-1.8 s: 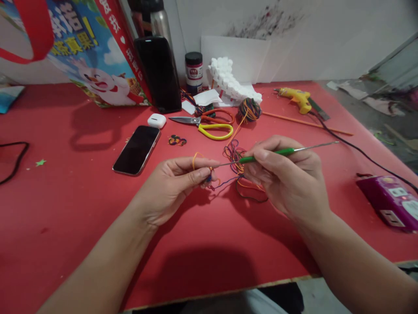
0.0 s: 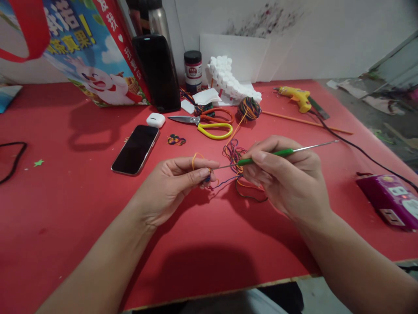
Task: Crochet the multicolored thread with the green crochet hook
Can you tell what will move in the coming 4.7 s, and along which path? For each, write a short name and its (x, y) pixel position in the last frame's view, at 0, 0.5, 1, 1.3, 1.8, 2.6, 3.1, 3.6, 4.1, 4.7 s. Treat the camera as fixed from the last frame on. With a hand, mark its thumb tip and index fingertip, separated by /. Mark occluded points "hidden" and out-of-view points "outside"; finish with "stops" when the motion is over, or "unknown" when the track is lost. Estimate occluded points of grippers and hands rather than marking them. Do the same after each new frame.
green crochet hook: (273, 154) (273, 154) (248, 157) (242, 165) (255, 173) (252, 176) (259, 175) (262, 184) (258, 182) (260, 177)
multicolored thread crochet piece: (208, 178) (207, 178) (209, 178) (213, 178) (214, 174) (216, 173) (222, 176) (219, 185) (218, 184) (220, 180)
left hand: (220, 172)/(219, 165) (219, 172)/(219, 166) (220, 171)/(217, 162) (223, 178)/(218, 159) (227, 178)/(220, 151) (227, 177)/(219, 154) (215, 170)/(219, 160) (206, 171)/(209, 179) (205, 161)/(212, 178) (216, 168)/(209, 184)
right hand: (248, 152)/(255, 164) (249, 151)/(255, 163) (245, 147)/(255, 160) (238, 159)/(237, 164) (230, 169)/(221, 164) (219, 177)/(221, 171) (223, 176)/(230, 174) (224, 187)/(226, 192) (223, 184)/(225, 189) (225, 178)/(228, 180)

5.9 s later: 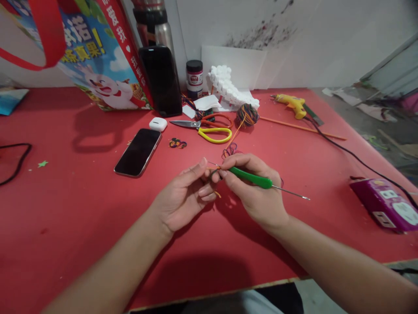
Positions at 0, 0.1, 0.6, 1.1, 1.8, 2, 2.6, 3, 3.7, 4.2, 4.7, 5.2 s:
green crochet hook: (251, 178) (250, 178) (249, 177) (252, 184) (244, 186) (244, 190) (248, 189) (263, 164) (262, 190) (236, 201) (233, 198) (245, 193)
multicolored thread crochet piece: (219, 174) (218, 174) (218, 170) (215, 171) (210, 167) (210, 169) (211, 169) (213, 175) (210, 168) (211, 166) (209, 164) (212, 167)
left hand: (216, 160)/(213, 174) (219, 166)/(212, 172) (225, 174)/(213, 163) (222, 171)/(212, 164) (216, 163)/(210, 156) (216, 164)/(205, 156) (219, 167)/(208, 150) (223, 178)/(214, 156) (220, 172)/(208, 149) (221, 168)/(205, 149) (218, 166)/(202, 146) (221, 167)/(205, 148)
right hand: (221, 172)/(224, 170) (222, 171)/(223, 171) (221, 170)/(222, 168) (224, 171)/(220, 167) (222, 177)/(218, 167) (221, 179)/(215, 172) (222, 179)/(218, 169) (242, 154)/(235, 167) (227, 179)/(220, 185) (219, 184)/(210, 176) (219, 184)/(209, 175) (221, 179)/(212, 172)

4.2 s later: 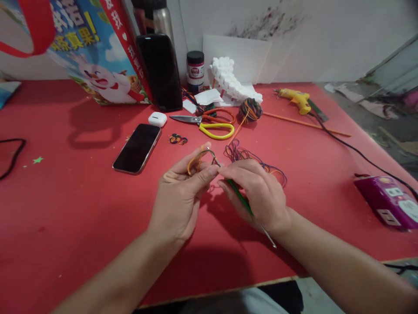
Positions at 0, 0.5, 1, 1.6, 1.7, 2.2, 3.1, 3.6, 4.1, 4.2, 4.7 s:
green crochet hook: (241, 199) (237, 196) (250, 191) (282, 169) (284, 167) (293, 157) (271, 166) (269, 168) (273, 183) (272, 183) (267, 174)
multicolored thread crochet piece: (214, 162) (212, 160) (215, 164) (219, 166) (219, 167) (222, 174) (226, 178) (224, 177) (221, 183) (222, 182) (224, 173)
left hand: (225, 165)/(208, 144) (222, 163)/(204, 141) (226, 164)/(207, 143) (228, 171)/(215, 152) (228, 173)/(215, 154) (228, 175)/(220, 160) (238, 182)/(226, 168) (237, 179)/(226, 167) (231, 183)/(230, 173) (231, 181)/(229, 171) (228, 170)/(223, 163)
right hand: (222, 182)/(214, 174) (222, 181)/(212, 172) (225, 176)/(215, 169) (242, 163)/(240, 166) (245, 162)/(243, 165) (252, 161)/(253, 164) (237, 167)/(238, 169) (231, 170)/(227, 169) (236, 181)/(223, 190) (236, 179)/(224, 186) (231, 158)/(224, 170)

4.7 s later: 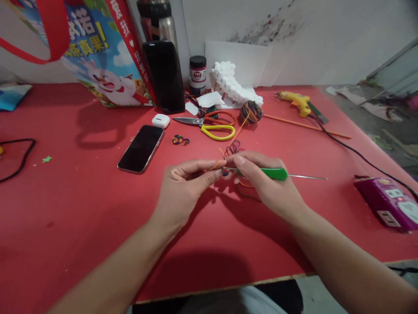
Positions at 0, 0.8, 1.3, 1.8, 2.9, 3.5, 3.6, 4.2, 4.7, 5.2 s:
green crochet hook: (266, 174) (268, 175) (270, 176) (272, 182) (251, 190) (251, 185) (251, 187) (259, 186) (263, 186) (271, 182)
multicolored thread crochet piece: (225, 172) (225, 167) (225, 164) (227, 168) (219, 165) (220, 163) (220, 165) (222, 165) (219, 164) (213, 166)
left hand: (229, 169)/(224, 162) (227, 160)/(218, 157) (223, 157)/(220, 162) (221, 156)/(218, 168) (229, 168)/(218, 158) (223, 158)/(216, 163) (220, 156)/(216, 165) (228, 165)/(221, 145) (222, 162)/(218, 142) (213, 157)/(213, 141)
right hand: (232, 158)/(225, 169) (233, 161)/(219, 151) (233, 162)/(224, 147) (235, 169)/(222, 156) (228, 179)/(223, 170) (227, 174)/(218, 164) (227, 174)/(217, 165) (231, 173)/(225, 173) (231, 174)/(226, 175) (235, 173)/(233, 177)

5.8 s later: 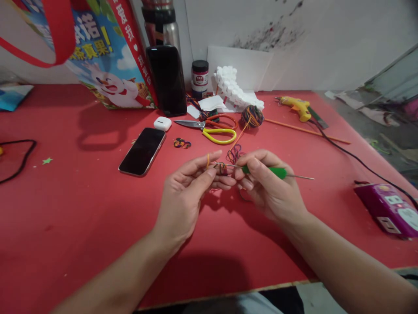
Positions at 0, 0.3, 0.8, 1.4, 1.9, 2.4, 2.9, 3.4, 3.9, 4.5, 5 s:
green crochet hook: (268, 172) (248, 165) (253, 167) (242, 169) (239, 168) (246, 176) (247, 176) (252, 177) (250, 170) (249, 176) (254, 172)
left hand: (224, 168)/(223, 153) (226, 170)/(224, 152) (224, 169)/(222, 162) (224, 170)/(221, 167) (223, 168)/(218, 171) (231, 172)/(216, 176) (232, 170)/(219, 171) (231, 174)/(221, 157) (228, 169)/(216, 152) (228, 170)/(212, 154) (226, 168)/(211, 148)
right hand: (248, 160)/(242, 165) (246, 154)/(238, 163) (246, 153)/(234, 167) (246, 160)/(224, 163) (237, 161)/(221, 161) (226, 177)/(218, 167) (227, 175)/(215, 164) (239, 175)/(229, 169) (244, 166)/(234, 155) (243, 174)/(227, 169) (244, 166)/(232, 161)

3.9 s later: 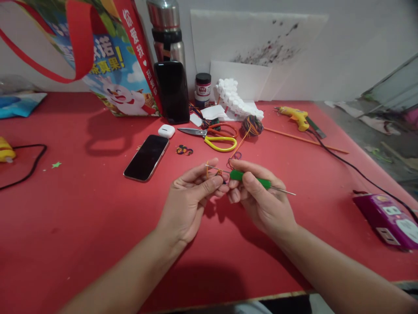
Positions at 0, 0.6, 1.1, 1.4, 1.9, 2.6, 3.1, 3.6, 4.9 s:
green crochet hook: (250, 180) (248, 185) (253, 181) (251, 180) (243, 188) (243, 196) (244, 190) (247, 181) (270, 177)
multicolored thread crochet piece: (221, 177) (217, 180) (219, 176) (218, 174) (214, 170) (216, 174) (215, 175) (211, 172) (212, 182)
left hand: (229, 177)/(218, 161) (228, 178)/(214, 163) (227, 176)/(213, 157) (226, 175)/(211, 157) (222, 170)/(207, 155) (223, 172)/(207, 153) (220, 174)/(208, 153) (217, 170)/(205, 150) (217, 183)/(215, 162)
right hand: (244, 175)/(234, 165) (242, 183)/(228, 177) (244, 175)/(232, 170) (243, 172)/(232, 168) (230, 185)/(223, 162) (225, 185)/(214, 168) (231, 186)/(220, 175) (238, 180)/(229, 169) (257, 173)/(246, 174)

